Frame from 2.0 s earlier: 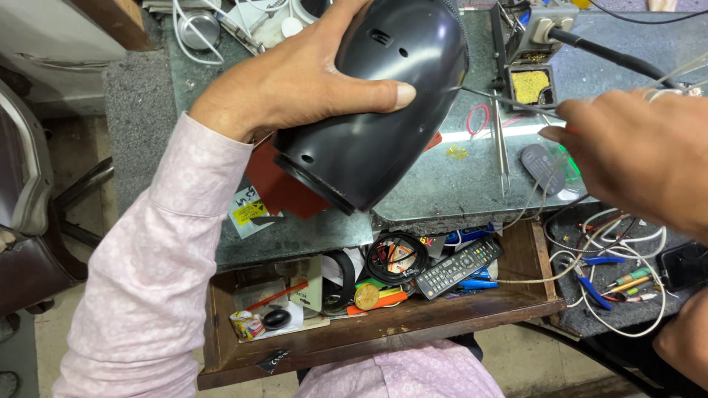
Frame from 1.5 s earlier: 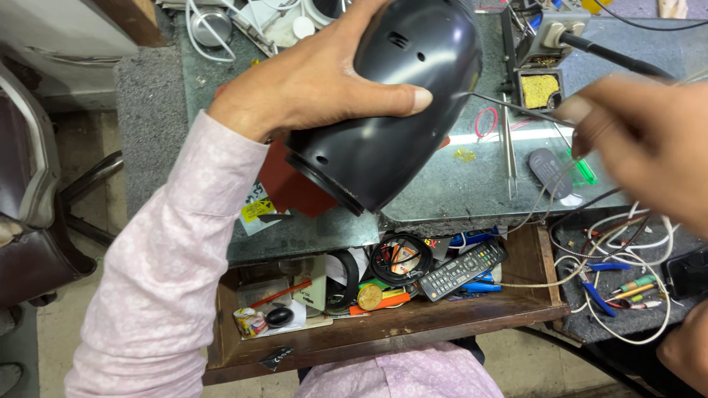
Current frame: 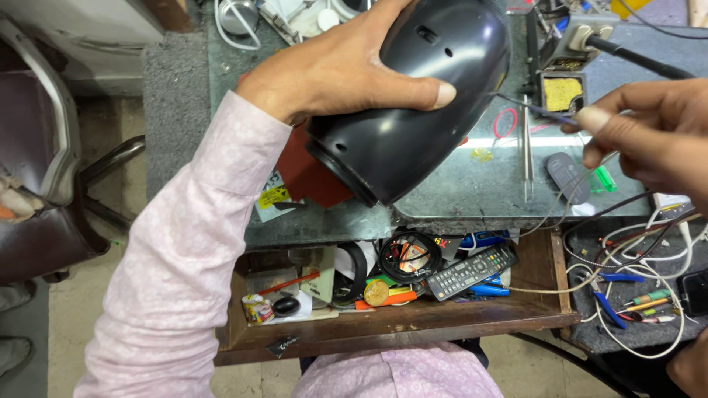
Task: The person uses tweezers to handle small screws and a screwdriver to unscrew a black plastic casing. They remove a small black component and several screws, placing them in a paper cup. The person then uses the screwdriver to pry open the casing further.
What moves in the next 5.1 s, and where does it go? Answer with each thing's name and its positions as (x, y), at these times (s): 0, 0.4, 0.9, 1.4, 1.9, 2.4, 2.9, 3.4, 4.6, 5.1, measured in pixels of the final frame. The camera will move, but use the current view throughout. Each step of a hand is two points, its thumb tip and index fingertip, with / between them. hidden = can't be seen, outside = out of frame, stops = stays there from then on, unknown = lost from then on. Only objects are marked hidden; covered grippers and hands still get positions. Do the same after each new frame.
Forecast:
black oval plastic casing: (410, 94) (410, 94) (411, 96) (409, 93) (407, 94) (418, 99) (422, 101) (421, 102) (423, 96) (428, 101)
red-handled screwdriver: (575, 123) (573, 126) (578, 128) (570, 122) (572, 122) (581, 132) (587, 139) (576, 138) (584, 137) (584, 143)
left hand: (436, 102)/outside (436, 102)/outside (436, 102)/outside (431, 101)/outside (434, 99)/outside (450, 107)/outside (455, 113)/(458, 1) (450, 107)/outside (458, 109)/outside (462, 116)/(468, 2)
right hand: (578, 129)/(578, 128) (560, 145)/(562, 113) (576, 133)/(562, 106) (581, 134)/(568, 112) (596, 133)/(559, 111) (606, 166)/(568, 120) (578, 163)/(576, 118) (580, 161)/(579, 127) (585, 171)/(574, 124) (591, 168)/(567, 129)

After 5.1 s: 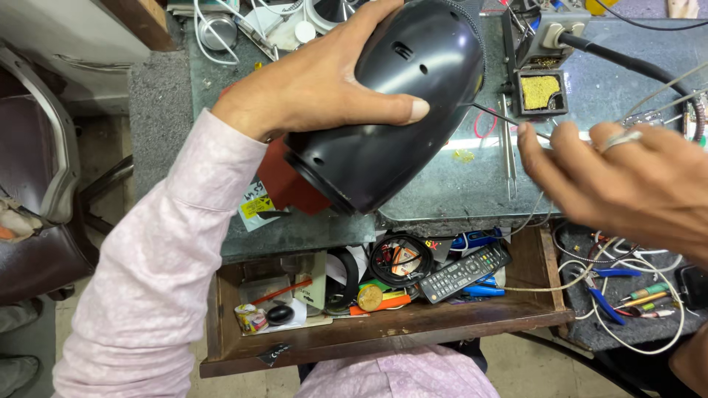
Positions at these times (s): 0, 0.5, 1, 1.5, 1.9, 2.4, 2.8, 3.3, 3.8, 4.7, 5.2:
black oval plastic casing: (388, 106) (390, 109) (389, 112) (395, 106) (426, 117) (435, 132) (432, 131) (416, 143) (423, 159) stops
red-handled screwdriver: (551, 139) (553, 140) (550, 147) (544, 165) (495, 63) outside outside (266, 23) (286, 8) (273, 96) (291, 51)
small black paper cup: hidden hidden hidden (292, 65) (292, 65) (292, 65) (292, 65) (285, 65) (302, 57) (284, 110) (286, 90)
left hand: (418, 119)/(420, 9) (421, 124)/(424, 4) (420, 129)/(426, 10) (413, 116)/(404, 0) (428, 165)/(396, 11) (432, 197)/(413, 35) (426, 186)/(405, 26) (421, 189)/(386, 65) (324, 167)/(282, 88) (197, 78)/(245, 31) (197, 80)/(248, 34)
right hand: (560, 163)/(533, 126) (555, 140)/(533, 124) (552, 150)/(525, 126) (561, 181)/(576, 185) (567, 90)/(565, 95) outside outside (279, 82)/(248, 33) (295, 63)/(260, 37) (303, 99)/(234, 63) (308, 89)/(252, 48)

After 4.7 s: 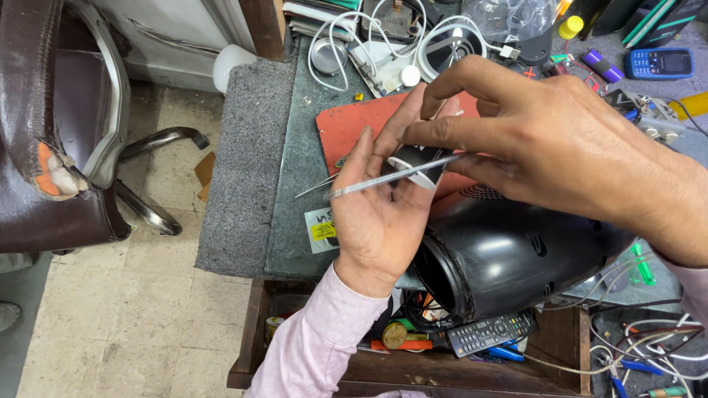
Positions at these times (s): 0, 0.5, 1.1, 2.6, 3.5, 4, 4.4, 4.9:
red-handled screwdriver: (437, 164) (461, 125) (434, 113) (325, 375) outside (550, 377) (515, 284) (463, 191)
small black paper cup: (418, 166) (424, 148) (453, 133) (460, 160) (460, 160) (460, 160) hidden hidden
small square black component: hidden (396, 174) (358, 171) (329, 354) (374, 346) (401, 322) (395, 229) (367, 196)
bunch of small black screws: hidden (390, 195) (358, 190) hidden (375, 366) (401, 345) (391, 251) (365, 217)
left hand: (364, 128)/(418, 94) (360, 127)/(416, 95) (324, 136)/(365, 97) (290, 333)/(330, 256) (346, 304)/(385, 262) (372, 270)/(433, 225) (367, 173)/(435, 126) (335, 142)/(394, 95)
right hand: (460, 171)/(415, 128) (462, 160)/(425, 114) (467, 155)/(427, 107) outside/(340, 372) (502, 373)/(507, 374) (488, 323)/(506, 324) (488, 249)/(493, 244) (448, 200)/(456, 181)

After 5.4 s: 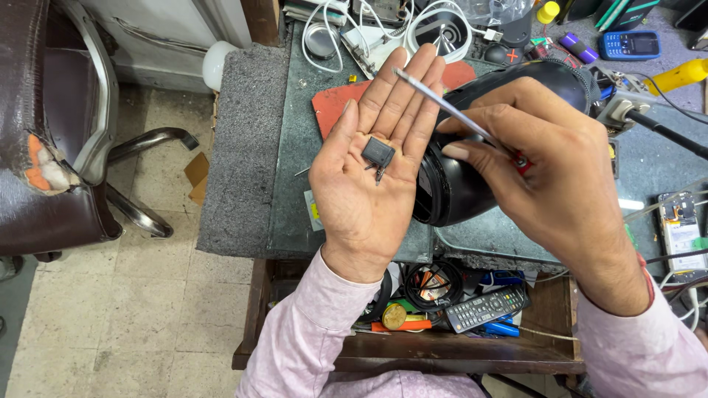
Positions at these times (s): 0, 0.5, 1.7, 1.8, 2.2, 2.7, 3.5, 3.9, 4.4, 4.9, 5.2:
red-handled screwdriver: (483, 135) (475, 119) (466, 133) (479, 126) (500, 131) (475, 123) (402, 176) (367, 174) (370, 162) (403, 136) (553, 203)
small square black component: (378, 153) (377, 155) (373, 155) (373, 155) (373, 154) (372, 157) (373, 152) (370, 149) (366, 145) (367, 147) (372, 145)
left hand: (350, 99)/(400, 55) (350, 103)/(401, 56) (347, 103)/(396, 55) (345, 104)/(395, 56) (344, 103)/(395, 54) (345, 105)/(396, 58) (314, 107)/(383, 44) (325, 111)/(380, 44) (322, 112)/(374, 46) (323, 108)/(373, 43) (330, 105)/(374, 47)
right hand: (453, 152)/(454, 125) (447, 142)/(458, 126) (442, 150)/(461, 137) (452, 142)/(467, 134) (463, 151)/(461, 134) (439, 159)/(445, 132) (402, 187)/(387, 163) (377, 196)/(378, 172) (375, 187)/(375, 162) (392, 157)/(402, 138) (481, 198)/(482, 179)

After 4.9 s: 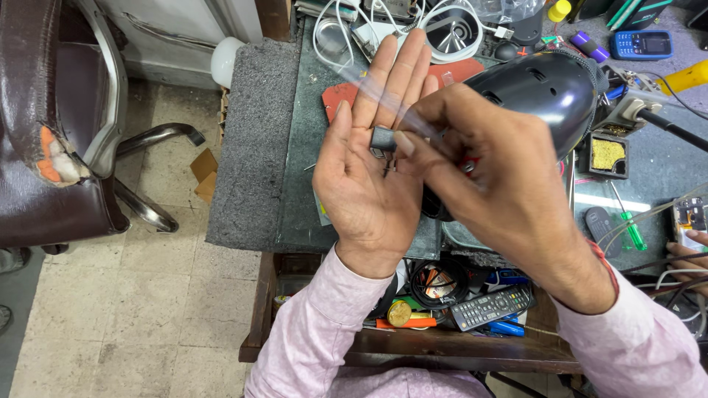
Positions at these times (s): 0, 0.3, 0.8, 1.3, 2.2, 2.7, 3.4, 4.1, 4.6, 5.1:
red-handled screwdriver: (420, 127) (570, 195) (526, 255) (513, 258) (516, 227) (395, 188) (392, 173) (384, 162) stops
right hand: (408, 148)/(418, 129) (496, 191)/(498, 171) (474, 226)/(480, 227) (456, 224)/(466, 225) (459, 202)/(460, 183) (428, 186)/(394, 165) (425, 174)/(400, 157) (425, 168)/(395, 142) (431, 169)/(411, 151) (430, 174)/(416, 147)

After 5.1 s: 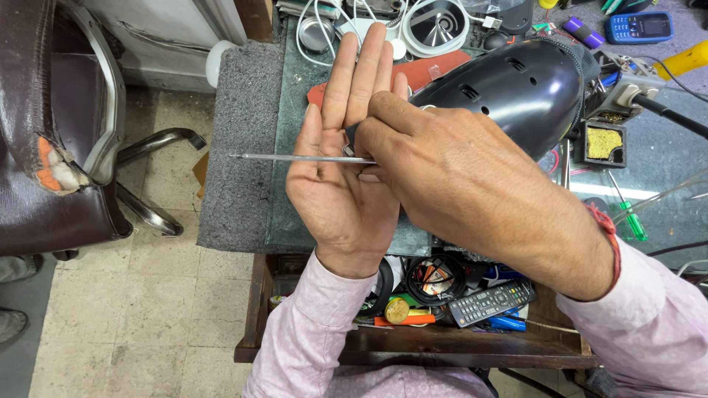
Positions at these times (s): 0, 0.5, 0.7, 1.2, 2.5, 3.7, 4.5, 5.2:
red-handled screwdriver: (354, 160) (373, 123) (420, 105) (670, 86) (666, 45) (288, 95) (352, 55) (393, 30)
small square black component: (352, 134) (358, 137) (359, 135) (363, 134) (356, 134) (272, 131) (266, 128) (266, 118)
bunch of small black screws: (359, 171) (359, 172) (361, 170) (365, 168) (359, 167) (274, 162) (279, 165) (276, 148)
left hand: (309, 104)/(352, 35) (309, 101)/(351, 36) (308, 102)/(348, 38) (318, 94)/(355, 32) (310, 98)/(346, 39) (206, 108)/(249, 53) (229, 109)/(266, 57) (238, 100)/(267, 55)
right hand: (397, 172)/(380, 145) (405, 155)/(399, 131) (397, 139)/(414, 125) (594, 46)/(604, 39) (604, 2)/(594, 8) (307, 122)/(282, 92) outside (406, 72)/(381, 75)

